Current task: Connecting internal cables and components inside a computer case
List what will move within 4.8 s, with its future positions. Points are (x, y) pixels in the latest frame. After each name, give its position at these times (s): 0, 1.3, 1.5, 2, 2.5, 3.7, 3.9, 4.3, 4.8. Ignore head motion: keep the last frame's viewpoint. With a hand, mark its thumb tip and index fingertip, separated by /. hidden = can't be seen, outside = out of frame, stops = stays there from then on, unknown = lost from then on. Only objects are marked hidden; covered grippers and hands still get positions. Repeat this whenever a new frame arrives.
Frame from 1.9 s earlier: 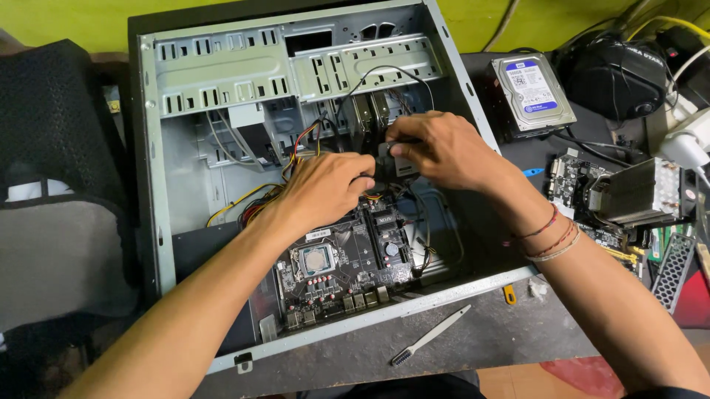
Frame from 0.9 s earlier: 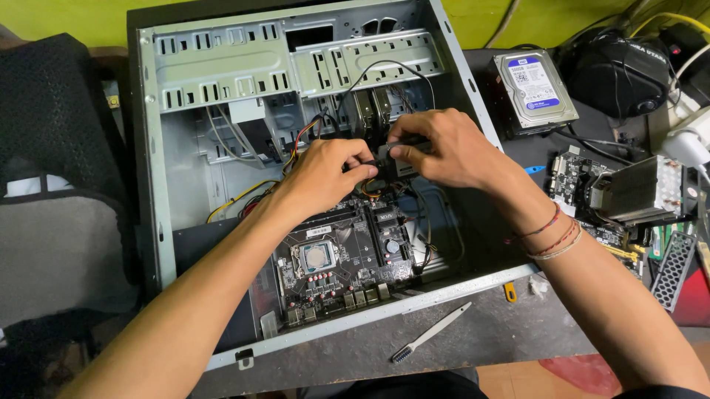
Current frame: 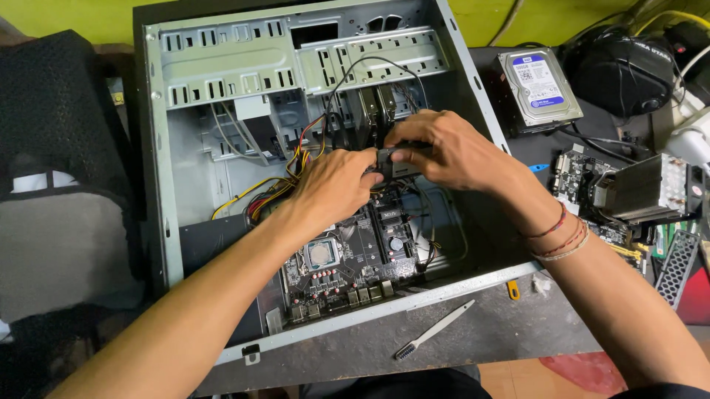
grey Lexar SSD: (406, 162) (430, 178) (410, 176) (387, 179) (383, 175) (370, 214) (373, 213) (368, 208) (368, 195)
left hand: (374, 181)/(373, 177) (391, 167)/(401, 143) (381, 156)/(391, 133) (371, 113)/(378, 127) (374, 118)/(377, 136) (386, 180)/(381, 187) (382, 175)/(377, 188) (379, 171)/(374, 186) (377, 164)/(376, 176)
right hand: (392, 154)/(391, 155) (414, 146)/(415, 161) (411, 143)/(407, 151) (411, 145)/(402, 141) (406, 144)/(399, 142) (394, 178)/(406, 194) (396, 175)/(405, 192) (397, 175)/(403, 192) (405, 195)/(405, 198)

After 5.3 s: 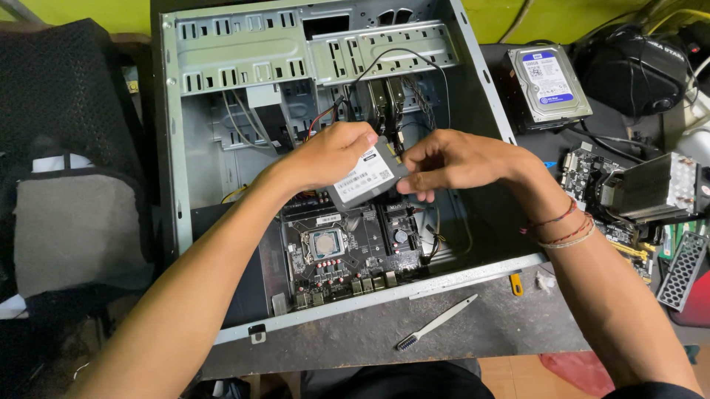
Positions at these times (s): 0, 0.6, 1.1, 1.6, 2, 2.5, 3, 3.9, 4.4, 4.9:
grey Lexar SSD: (367, 175) (370, 189) (378, 172) (381, 144) (386, 121) (526, 170) (611, 164) (568, 85) (561, 85) (561, 85)
left hand: (368, 136)/(373, 156) (400, 149)/(407, 183) (388, 124)/(403, 168) (387, 157)/(392, 138) (369, 75)/(376, 80) (470, 226)/(470, 215) (614, 161)/(636, 137) (568, 96)/(571, 63) (640, 101)/(625, 100) unknown
right hand: (404, 188)/(420, 197) (393, 147)/(418, 186) (387, 201)/(411, 194) (389, 175)/(408, 180) (402, 149)/(406, 174) (612, 150)/(574, 175) (678, 175)/(664, 163) (641, 97)/(633, 88) (652, 142)/(653, 121) (535, 220)/(547, 196)

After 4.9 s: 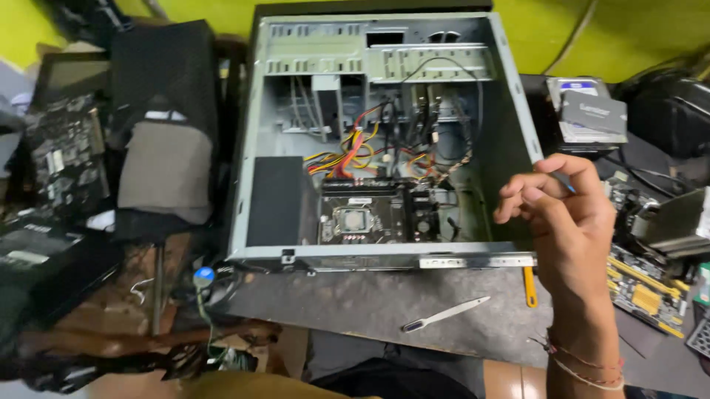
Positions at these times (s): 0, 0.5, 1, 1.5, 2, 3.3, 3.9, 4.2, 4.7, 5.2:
red, yellow and black power cable: (355, 135) (355, 135) (354, 165) (375, 119) (362, 176) (357, 167) stops
right hand: (530, 192)/(542, 172) (509, 184)/(524, 164) (418, 106)/(417, 101) (418, 162)/(423, 168) (415, 159)/(423, 166) (397, 165)/(408, 163) (403, 170)/(411, 162) (400, 167)/(410, 166) (411, 176)/(416, 177) (455, 183)/(463, 195)

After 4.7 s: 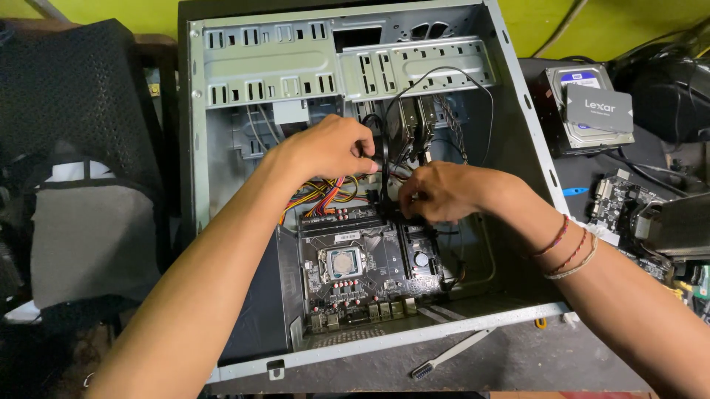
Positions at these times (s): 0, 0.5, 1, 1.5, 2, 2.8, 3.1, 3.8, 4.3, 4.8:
black SATA data cable: (446, 68) (446, 68) (446, 68) (446, 68) (446, 68) (446, 68) (428, 69) stops
left hand: (374, 168)/(368, 158) (371, 169)/(369, 158) (380, 160)/(374, 136) (377, 149)/(374, 142) (373, 158)/(374, 145) (373, 159)/(367, 162) (373, 156)/(363, 160) (372, 158)/(361, 163) stops
right hand: (407, 212)/(411, 206) (455, 209)/(463, 217) (464, 204)/(478, 209) (450, 206)/(468, 217) (435, 229)/(453, 240) (398, 219)/(401, 213) (393, 207)/(393, 204) (390, 205)/(393, 211) (383, 207)/(386, 210) (384, 207)/(394, 214)

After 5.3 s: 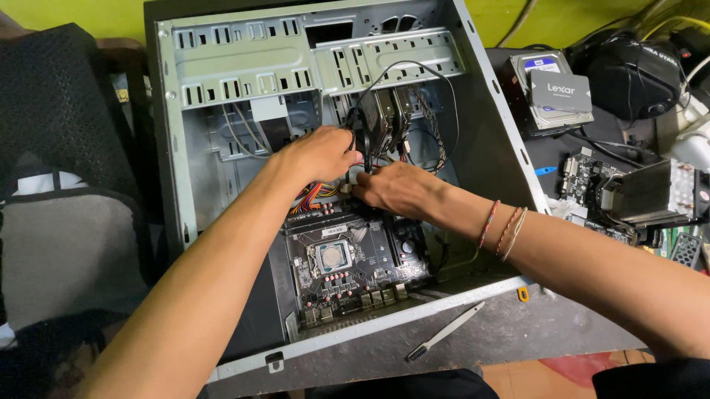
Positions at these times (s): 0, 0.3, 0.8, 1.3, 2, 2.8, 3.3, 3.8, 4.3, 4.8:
black SATA data cable: (406, 62) (405, 63) (407, 62) (408, 62) (408, 63) (412, 68) (418, 66) (426, 53) (445, 24) (426, 18)
red, yellow and black power cable: (313, 190) (313, 191) (313, 189) (314, 188) (314, 187) (314, 188) (314, 187) (320, 182) stops
left hand: (356, 154)/(344, 157) (354, 154)/(343, 158) (354, 156)/(340, 157) (354, 153)/(342, 154) (355, 156)/(345, 154) (358, 159)/(347, 155) (357, 157)/(353, 153) (356, 145)/(355, 152) (360, 122)/(356, 134) (369, 122)/(364, 131)
right hand: (373, 196)/(381, 203) (379, 195)/(374, 197) (370, 184)/(374, 192) (429, 151)/(441, 149) (407, 144)/(425, 143) (398, 156)/(419, 146) (428, 152)/(436, 145) (418, 161)/(437, 157) (416, 139)/(425, 140) (385, 159)/(398, 160)

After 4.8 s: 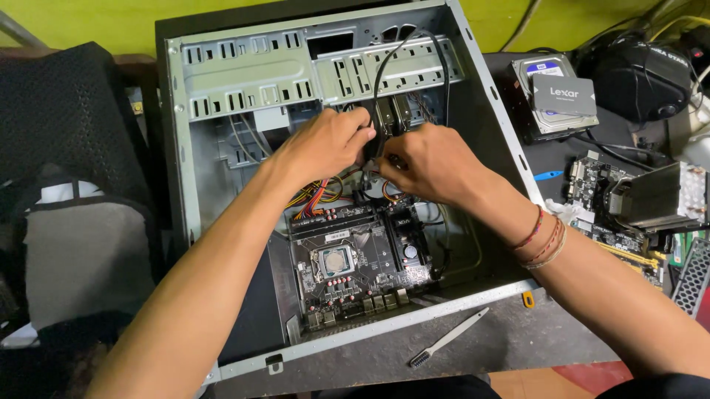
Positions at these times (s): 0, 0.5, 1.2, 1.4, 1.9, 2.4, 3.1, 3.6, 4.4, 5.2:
black SATA data cable: (419, 31) (418, 23) outside outside outside (346, 21) (349, 21) (350, 22) (334, 21) (338, 25)
red, yellow and black power cable: (319, 186) (323, 186) (323, 179) (323, 171) (318, 181) (318, 173) (323, 177) (323, 176) (318, 189) (324, 179)
left hand: (365, 132)/(361, 141) (371, 133)/(364, 143) (368, 96)/(362, 106) (353, 81)/(345, 103) (360, 119)/(362, 155) (350, 89)/(365, 125) (359, 95)/(369, 115) (355, 96)/(365, 120) (351, 94)/(356, 127) (363, 100)/(356, 146)
right hand: (382, 167)/(396, 168) (379, 174)/(397, 172) (391, 153)/(377, 138) (418, 130)/(398, 111) (442, 104)/(415, 79) (396, 122)/(382, 102) (397, 143)/(398, 137) (391, 145)/(381, 133) (355, 154)/(366, 144) (375, 130)/(374, 114)

